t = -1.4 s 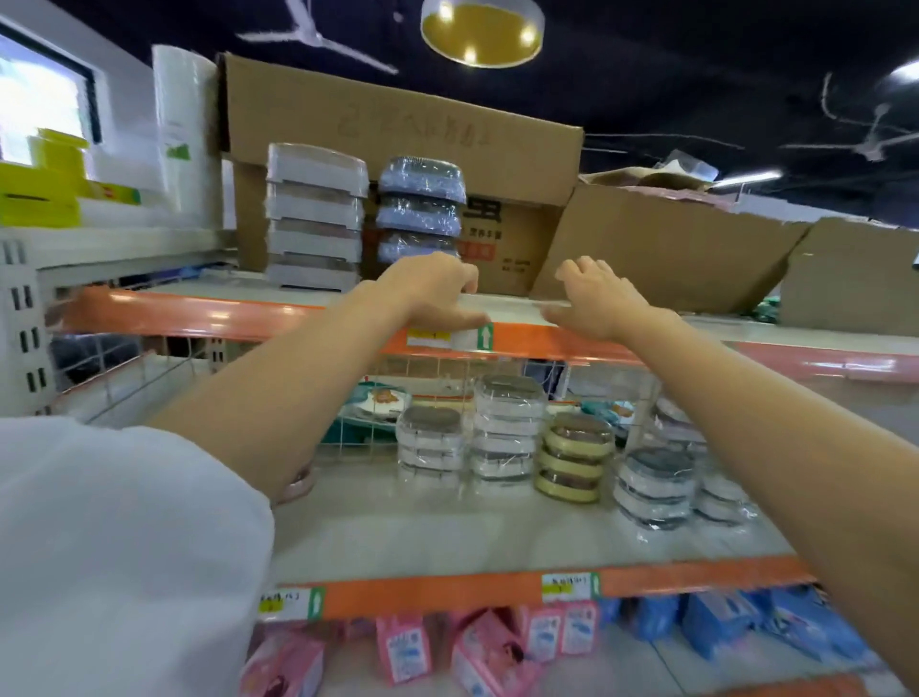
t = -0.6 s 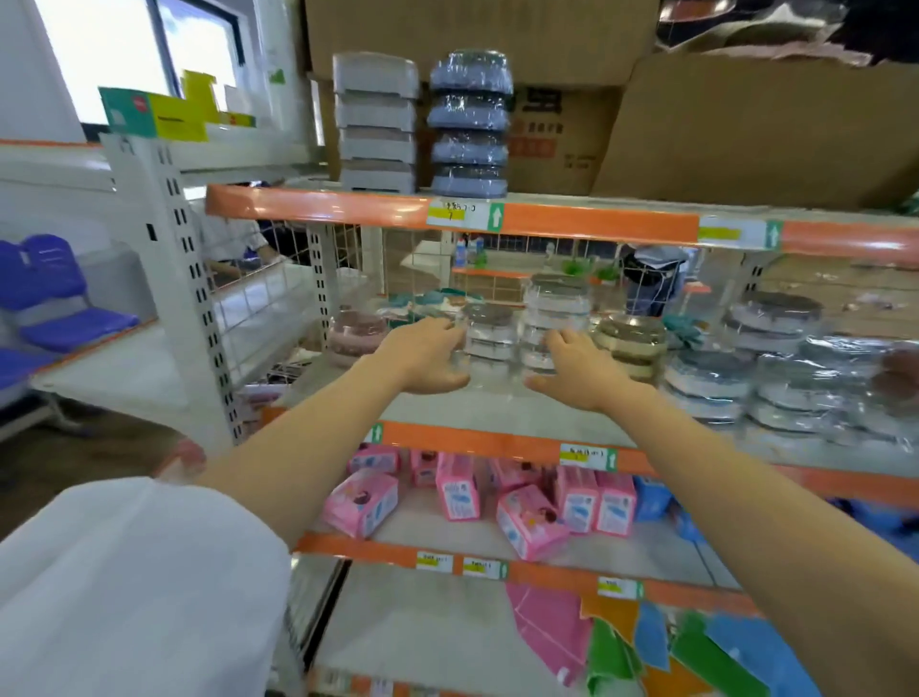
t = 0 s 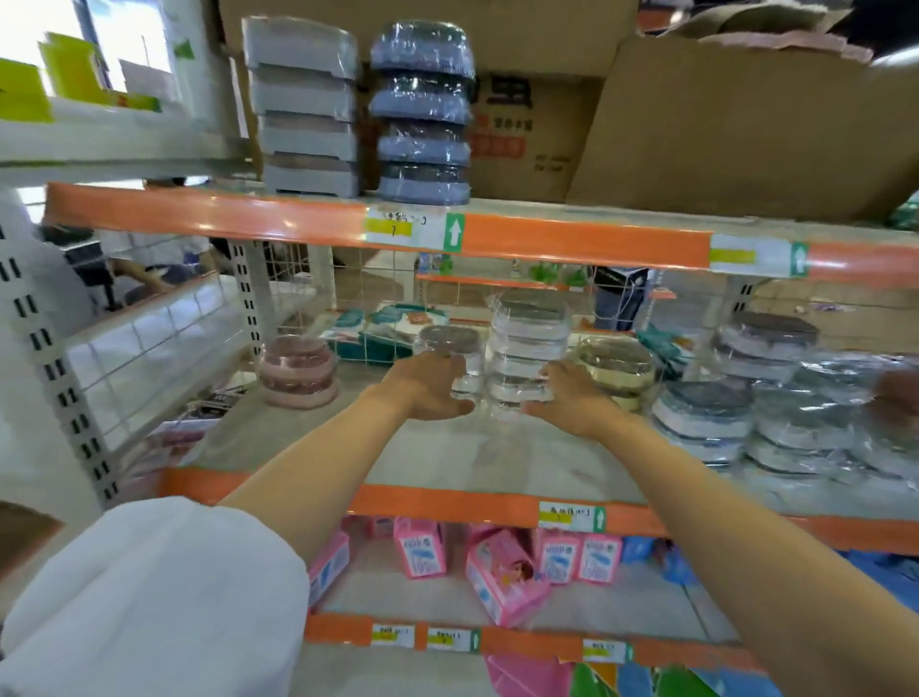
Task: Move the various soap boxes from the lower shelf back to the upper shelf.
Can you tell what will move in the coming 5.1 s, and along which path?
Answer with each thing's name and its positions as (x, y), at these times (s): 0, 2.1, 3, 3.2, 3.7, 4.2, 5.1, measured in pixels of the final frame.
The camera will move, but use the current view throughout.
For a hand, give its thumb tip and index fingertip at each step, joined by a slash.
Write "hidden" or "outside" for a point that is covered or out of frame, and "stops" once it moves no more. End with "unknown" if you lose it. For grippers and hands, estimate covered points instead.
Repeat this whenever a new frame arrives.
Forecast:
pink soap box with clear lid: (297, 359) (329, 347) (384, 387) (386, 404) (491, 278) (692, 152) (534, 176)
pink soap box with clear lid: (299, 391) (301, 391) (326, 443) (322, 459) (331, 342) (498, 139) (440, 170)
left hand: (474, 400)/(465, 365) (306, 409)/(290, 369) (321, 471)/(310, 412) (314, 488)/(302, 413) (312, 369)/(302, 304) (503, 182)/(449, 157) (437, 175)/(415, 137)
right hand: (519, 403)/(541, 372) (317, 361)/(355, 337) (370, 416)/(404, 359) (389, 433)/(399, 389) (486, 292)/(528, 288) (666, 170)/(704, 167) (536, 178)/(566, 163)

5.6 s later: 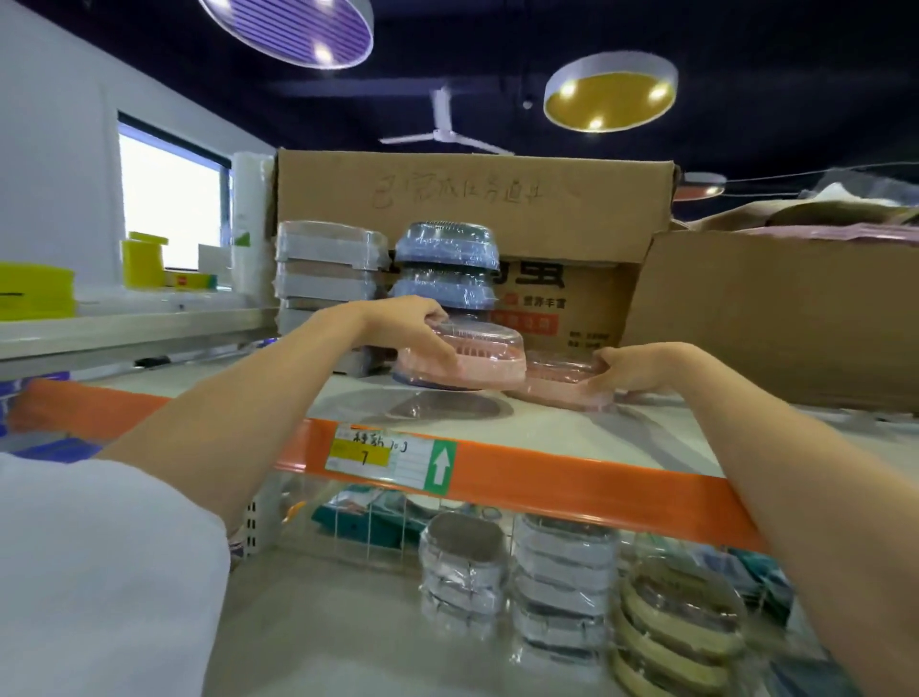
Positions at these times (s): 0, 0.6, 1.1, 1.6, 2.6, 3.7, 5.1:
pink soap box with clear lid: (467, 355) (535, 343) (580, 330) (563, 341) stops
left hand: (468, 360)/(449, 319) (547, 362)/(517, 321) (546, 383)/(513, 343) (525, 394)/(499, 367) (581, 411)/(544, 400) outside/(424, 646) (454, 578)/(442, 525)
right hand: (571, 391)/(592, 356) (555, 337)/(557, 352) (587, 330)/(600, 322) (569, 331)/(597, 335) (676, 398)/(694, 360) outside/(574, 640) (502, 651)/(524, 617)

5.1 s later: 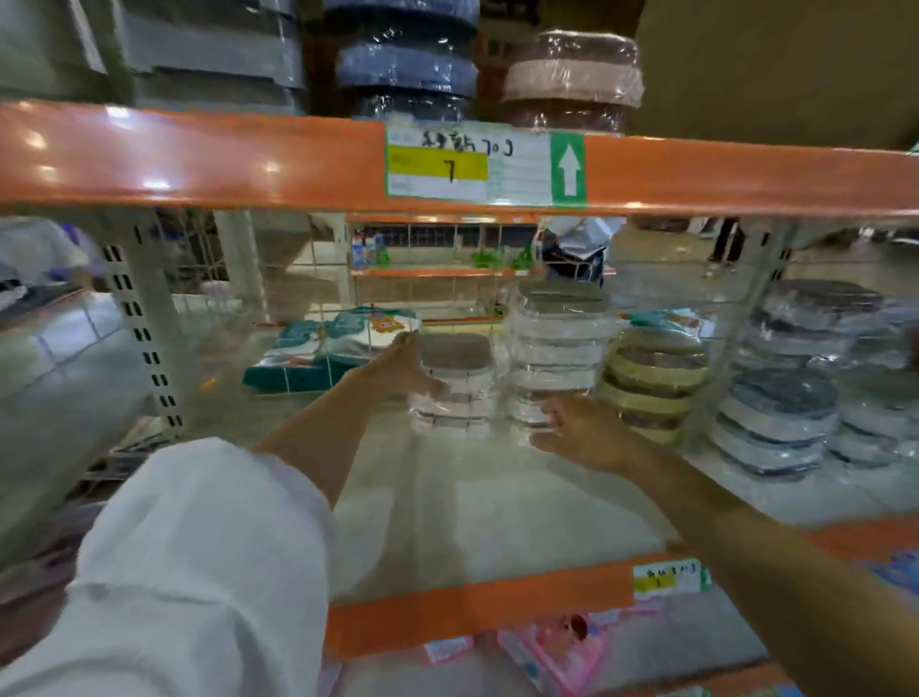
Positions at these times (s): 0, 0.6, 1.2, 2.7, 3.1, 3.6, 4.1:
white soap box in plastic wrap: (455, 358) (394, 365) (333, 392) (434, 584) (473, 635) (562, 592) (766, 484)
white soap box in plastic wrap: (454, 401) (449, 395) (443, 392) (559, 521) (622, 545) (699, 521) (846, 452)
left hand: (451, 389)/(417, 347) (402, 400)/(358, 345) (330, 430)/(295, 356) (411, 677)/(350, 477) outside/(364, 506) (547, 693)/(449, 477) (776, 573)/(625, 359)
right hand: (529, 431)/(535, 401) (464, 429)/(480, 406) (431, 410)/(452, 362) (612, 637)/(601, 460) (717, 678)/(667, 465) (805, 661)/(747, 435) outside

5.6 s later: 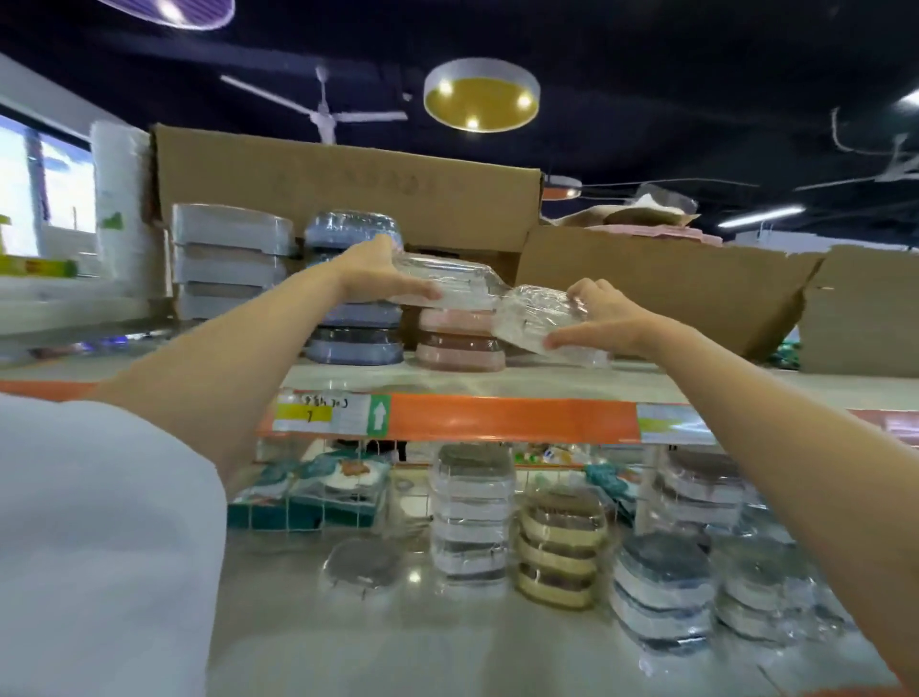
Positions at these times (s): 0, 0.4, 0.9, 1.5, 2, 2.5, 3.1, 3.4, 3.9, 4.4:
white soap box in plastic wrap: (448, 282) (415, 249) (494, 286) (556, 317) (576, 312) (577, 332) stops
white soap box in plastic wrap: (543, 320) (497, 290) (571, 337) (566, 358) stops
left hand: (444, 292)/(393, 256) (415, 252)/(359, 222) (491, 290)/(444, 266) (562, 320)/(511, 291) (585, 319)/(525, 288) (581, 344)/(523, 313) (527, 368)/(515, 368) (515, 368)/(504, 373) (532, 388)/(510, 384) (387, 561)/(368, 542)
right hand: (538, 343)/(562, 298) (493, 303)/(510, 266) (569, 344)/(579, 315) (582, 366)/(570, 337) (601, 330)/(589, 309) (597, 337)/(596, 327) (594, 341)/(607, 320) (607, 351)/(632, 315) (602, 378)/(620, 343) (490, 569)/(507, 499)

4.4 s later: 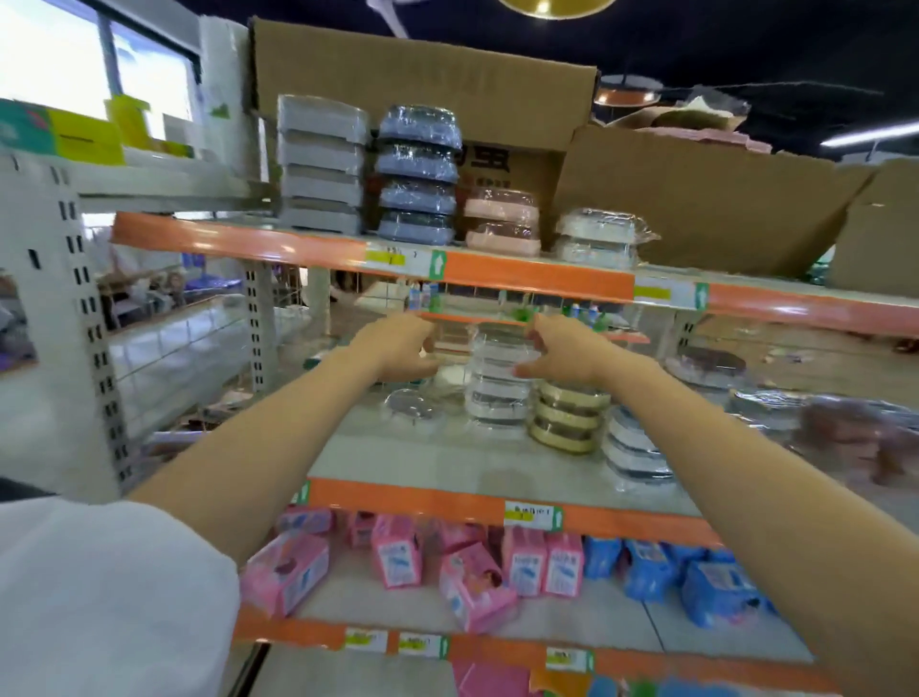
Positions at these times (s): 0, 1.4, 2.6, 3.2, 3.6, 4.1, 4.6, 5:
white soap box in plastic wrap: (412, 407) (408, 413) (558, 437) (539, 424) (541, 419) (544, 425) (552, 453) (600, 370)
pale green soap box in plastic wrap: (503, 345) (503, 345) (503, 345) (509, 343) (511, 343) (502, 353) (482, 390) (507, 286)
left hand: (440, 357)/(428, 349) (363, 422)/(357, 409) (470, 415)/(451, 388) (513, 350)/(478, 309) (515, 354)/(487, 311) (503, 370)/(485, 334) (490, 406)/(460, 351) (533, 294)/(479, 250)
right hand: (508, 366)/(526, 332) (410, 434)/(420, 394) (560, 465)/(568, 418) (559, 435)/(545, 393) (561, 430)/(545, 391) (565, 438)/(550, 395) (583, 483)/(559, 412) (633, 407)/(607, 329)

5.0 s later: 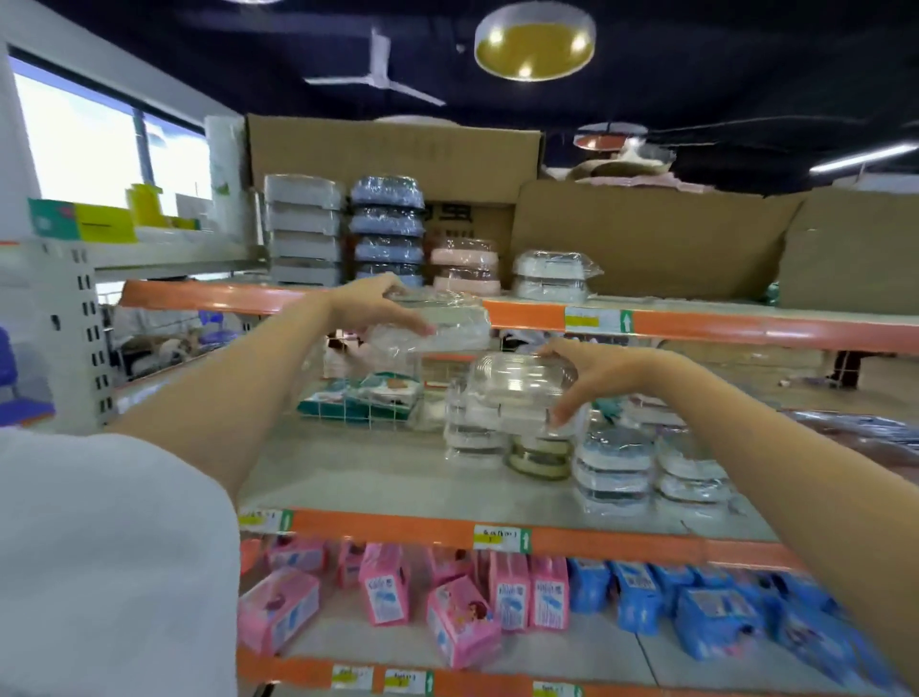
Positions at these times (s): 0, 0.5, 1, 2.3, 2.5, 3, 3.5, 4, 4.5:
white soap box in plastic wrap: (523, 392) (590, 258) (561, 231) (551, 244) stops
pale green soap box in plastic wrap: (431, 325) (480, 261) (499, 270) (637, 286) (652, 289) (633, 296) stops
left hand: (442, 330)/(413, 297) (504, 263)/(453, 244) (507, 265)/(479, 255) (643, 280)/(610, 273) (669, 287)/(629, 275) (616, 297)/(609, 296) (618, 302)/(609, 301) (613, 294)/(612, 298) (652, 298)/(642, 291)
right hand: (542, 422)/(528, 357) (590, 271)/(610, 244) (569, 233)/(578, 214) (669, 267)/(648, 281) (672, 294)/(660, 273) (644, 299)/(647, 279) (653, 294)/(658, 277) (665, 287)/(675, 266) (668, 292)/(677, 273)

